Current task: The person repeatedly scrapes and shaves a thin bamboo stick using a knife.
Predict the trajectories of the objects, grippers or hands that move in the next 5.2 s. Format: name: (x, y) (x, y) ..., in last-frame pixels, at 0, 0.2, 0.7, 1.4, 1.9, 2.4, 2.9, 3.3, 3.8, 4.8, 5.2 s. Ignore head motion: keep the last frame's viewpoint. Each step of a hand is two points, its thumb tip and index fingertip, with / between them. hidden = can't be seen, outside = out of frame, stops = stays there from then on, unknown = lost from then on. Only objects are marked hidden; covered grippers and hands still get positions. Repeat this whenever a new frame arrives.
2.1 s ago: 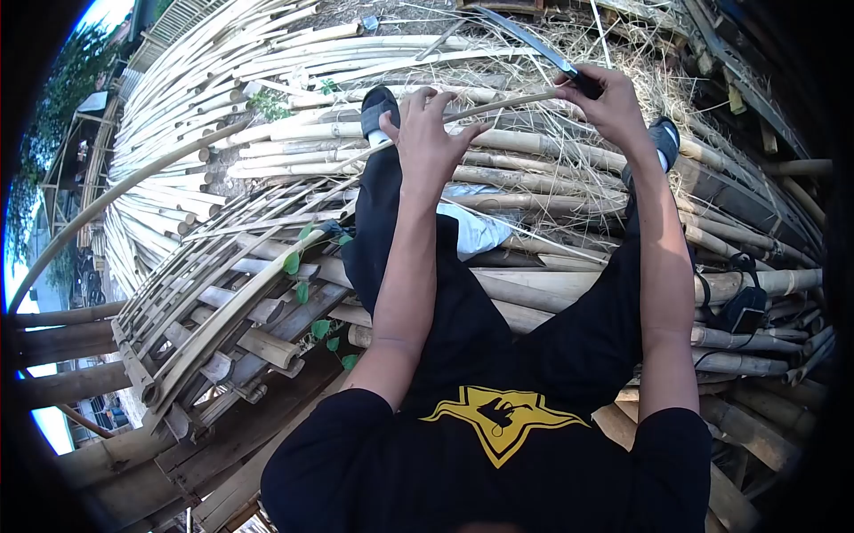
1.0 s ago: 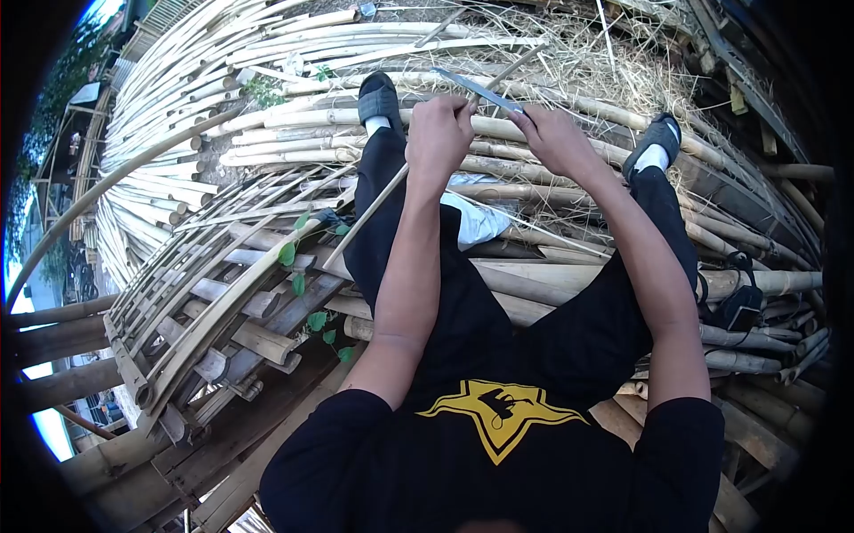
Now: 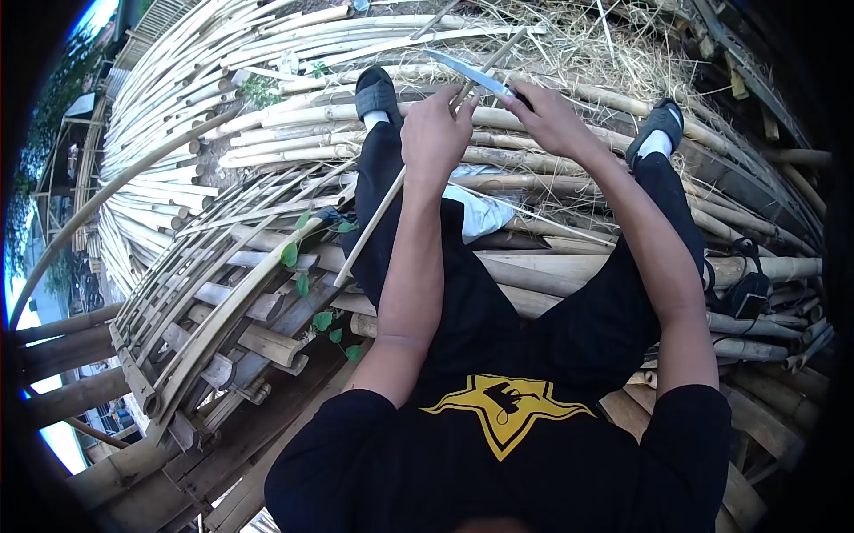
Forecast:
thin bamboo stick: (422, 147) (426, 155) (427, 162) (438, 162) (420, 156) (439, 155) (441, 160) (431, 165) (446, 170) (439, 176) (440, 177)
knife with black handle: (488, 83) (487, 95) (493, 101) (490, 96) (577, 36) (489, 89) (529, 61) (541, 51) (494, 90) (492, 95) (562, 46)
left hand: (466, 99)/(458, 96) (468, 110)/(464, 112) (472, 109)/(468, 114) (475, 105)/(473, 111) (450, 100)/(451, 106) (484, 101)/(482, 102) (484, 97)/(488, 101) (471, 103)/(463, 96) (502, 110)/(487, 133) (481, 100)/(484, 107) (485, 108)/(491, 111)
right hand: (503, 94)/(518, 101) (500, 103)/(514, 108) (503, 110)/(522, 126) (506, 103)/(525, 118) (588, 45)/(599, 68) (508, 101)/(522, 118) (542, 69)/(558, 93) (552, 61)/(573, 84) (504, 105)/(514, 112) (511, 107)/(523, 115) (570, 57)/(579, 79)

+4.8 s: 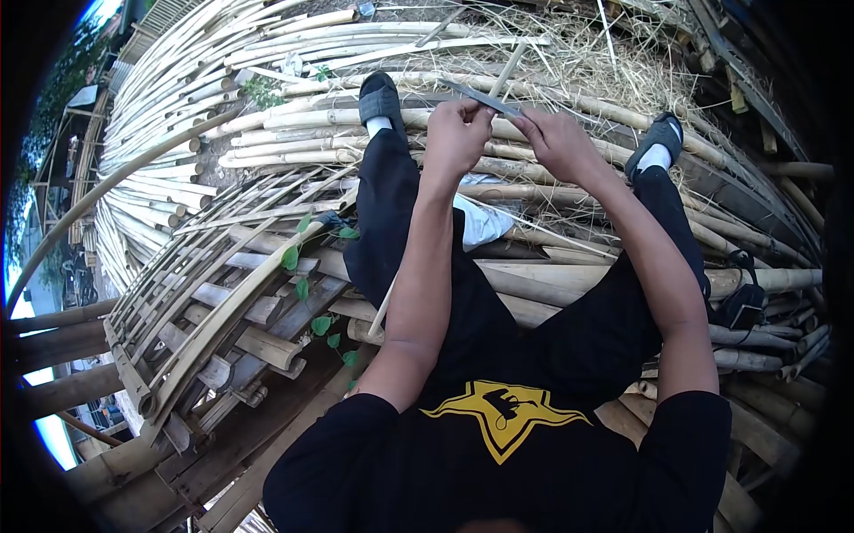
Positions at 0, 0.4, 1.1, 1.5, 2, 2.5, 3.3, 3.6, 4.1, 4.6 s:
knife with black handle: (499, 105) (568, 59) (504, 104) (549, 66) (515, 73) (495, 112) (499, 111) (510, 106) (517, 89) (588, 70)
left hand: (488, 110)/(490, 118) (492, 119)/(497, 121) (482, 113)/(478, 113) (479, 104)/(484, 114) (463, 92)/(476, 114) (467, 103)/(480, 121) (471, 107)/(480, 124) (477, 107)/(483, 124) (481, 107)/(489, 123) (472, 110)/(476, 129)
right hand: (517, 119)/(528, 127) (576, 70)/(583, 92) (526, 107)/(539, 120) (556, 78)/(569, 101) (533, 96)/(543, 115) (516, 122)/(533, 130) (515, 122)/(528, 136) (526, 115)/(544, 125) (535, 98)/(553, 119) (596, 77)/(608, 103)

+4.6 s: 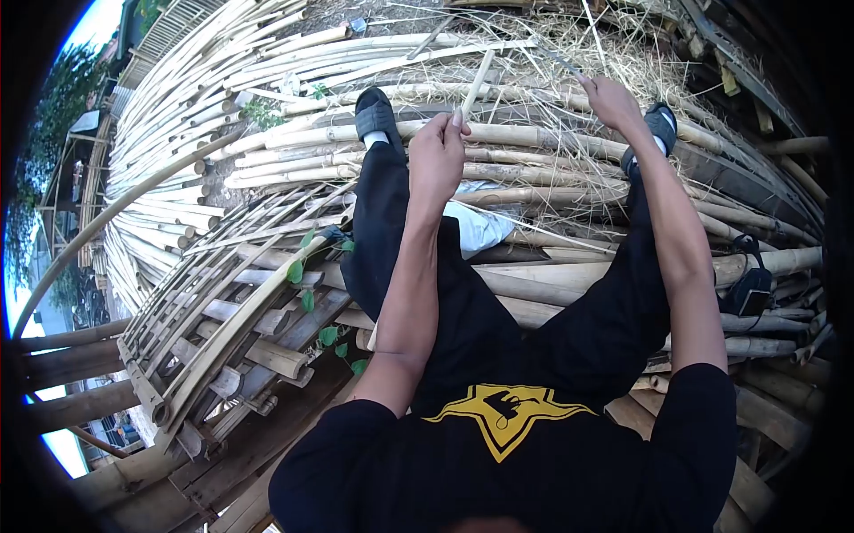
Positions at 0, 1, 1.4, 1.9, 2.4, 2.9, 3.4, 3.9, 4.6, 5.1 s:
thin bamboo stick: (427, 191) (541, 120) (508, 112) (480, 102) (479, 104) (463, 110) (487, 104) (479, 108) (502, 118) (526, 77)
knife with black handle: (571, 68) (639, 58) (629, 48) (506, 96) (505, 103) (571, 43) (488, 106) (579, 53) (515, 107) (527, 67)
left hand: (456, 118)/(463, 136) (531, 149)/(522, 165) (509, 128)/(506, 141) (488, 109)/(487, 117) (484, 114)/(475, 107) (475, 115)/(478, 120) (488, 117)/(487, 119) (482, 132)/(484, 130) (495, 133)/(490, 125) (470, 88)/(439, 72)
right hand: (579, 73)/(595, 98) (617, 40)/(616, 39) (625, 35)/(615, 53) (522, 107)/(538, 118) (516, 108)/(536, 118) (567, 54)/(581, 81) (507, 115)/(518, 125) (588, 62)/(600, 83) (538, 119)/(543, 106) (521, 86)/(523, 103)

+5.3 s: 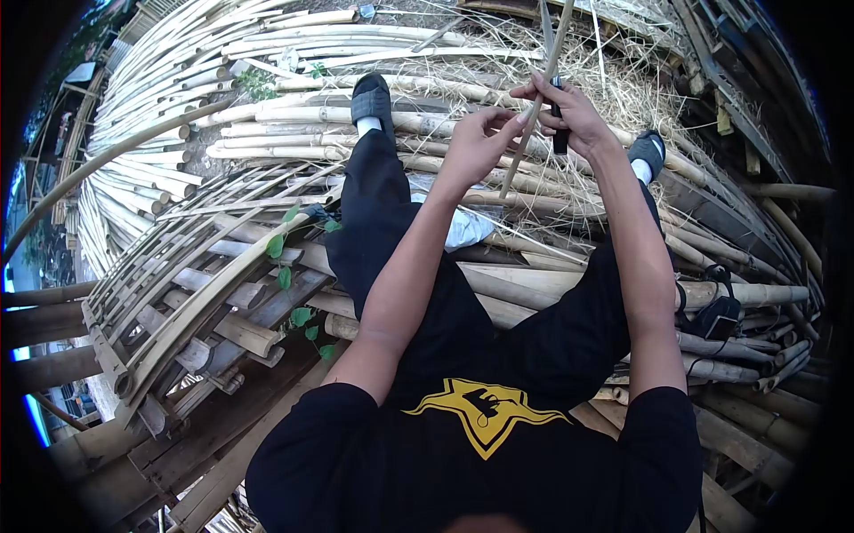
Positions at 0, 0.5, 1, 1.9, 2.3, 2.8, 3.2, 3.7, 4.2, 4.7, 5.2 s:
thin bamboo stick: (540, 96) (522, 95) (498, 104) (523, 112) (531, 137) (486, 120) (492, 117) (492, 119) (492, 119) (496, 127) (488, 121)
knife with black handle: (552, 67) (562, 84) (499, 116) (566, 85) (553, 108) (500, 122) (501, 116) (532, 83) (499, 116) (537, 94) (521, 93)
left hand: (526, 121)/(518, 120) (514, 118)/(518, 128) (490, 124)/(492, 131) (516, 150)/(513, 156) (532, 153)/(532, 162) (490, 124)/(497, 132) (497, 122)/(503, 129) (498, 123)/(508, 127) (496, 124)/(503, 128) (500, 128)/(509, 132) (495, 128)/(503, 128)
right hand: (536, 76)/(525, 96) (558, 67)/(539, 86) (517, 124)/(527, 132) (545, 84)/(543, 105) (534, 109)/(540, 121) (511, 131)/(524, 145) (518, 127)/(532, 139) (542, 94)/(553, 119) (516, 127)/(528, 140) (550, 102)/(565, 115) (531, 105)/(543, 123)

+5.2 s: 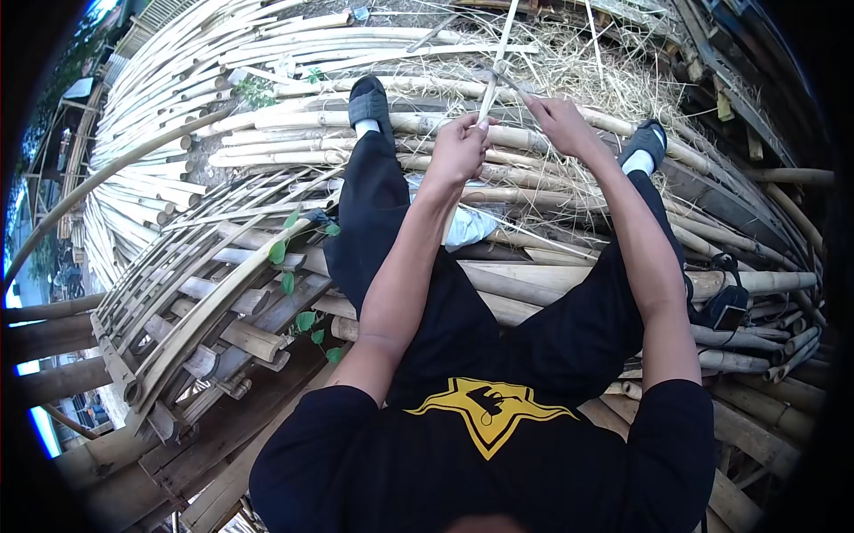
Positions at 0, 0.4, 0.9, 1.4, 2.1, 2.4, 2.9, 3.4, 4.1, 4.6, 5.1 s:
thin bamboo stick: (482, 117) (496, 109) (490, 109) (490, 112) (486, 122) (481, 119) (482, 117) (483, 120) (484, 124) (510, 138) (524, 150)
knife with black handle: (515, 88) (526, 80) (520, 82) (520, 84) (517, 90) (491, 124) (493, 110) (500, 112) (508, 100) (532, 98) (550, 111)
left hand: (489, 124)/(498, 124) (500, 120)/(508, 122) (495, 120)/(503, 122) (496, 124)/(501, 130) (494, 127)/(499, 136) (486, 130)/(491, 139) (488, 124)/(494, 132) (489, 125)/(494, 134) (490, 124)/(497, 139) (514, 134)/(517, 150) (530, 144)/(522, 159)
right hand: (525, 100)/(539, 117) (538, 86)/(556, 100) (531, 96)/(546, 108) (531, 98)/(544, 105) (529, 107)/(539, 116) (512, 127)/(521, 131) (510, 121)/(521, 133) (516, 117)/(527, 129) (518, 115)/(533, 127) (549, 119)/(565, 124) (571, 122)/(582, 119)

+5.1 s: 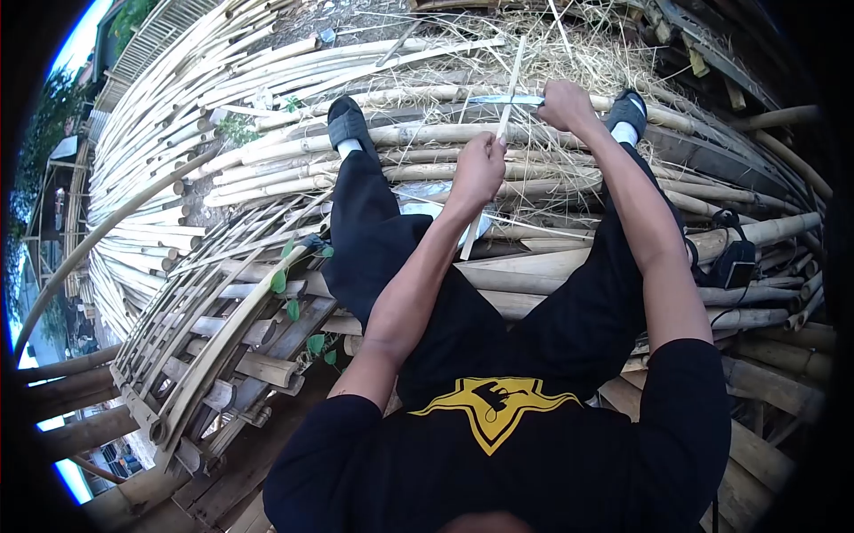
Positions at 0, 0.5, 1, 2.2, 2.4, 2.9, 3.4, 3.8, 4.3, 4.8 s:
thin bamboo stick: (499, 144) (488, 174) (489, 130) (467, 103) (460, 98) (454, 99) (451, 105) (458, 110) (426, 75) (400, 123)
knife with black handle: (520, 100) (603, 83) (567, 67) (505, 51) (467, 107) (462, 104) (462, 94) (556, 50) (490, 80) (530, 71)
left hand: (503, 137)/(498, 153) (491, 175)/(487, 186) (493, 131)/(499, 144) (467, 119)/(475, 137) (461, 120)/(472, 131) (458, 119)/(467, 127) (454, 120)/(460, 131) (458, 130)/(465, 143) (450, 104)/(460, 98) (460, 100)/(469, 111)
right hand: (544, 107)/(554, 102) (610, 101)/(616, 103) (565, 79)/(582, 98) (504, 67)/(522, 85) (481, 112)/(505, 118) (482, 110)/(501, 115) (481, 102)/(502, 115) (555, 52)/(569, 71) (479, 92)/(479, 111) (506, 78)/(516, 94)

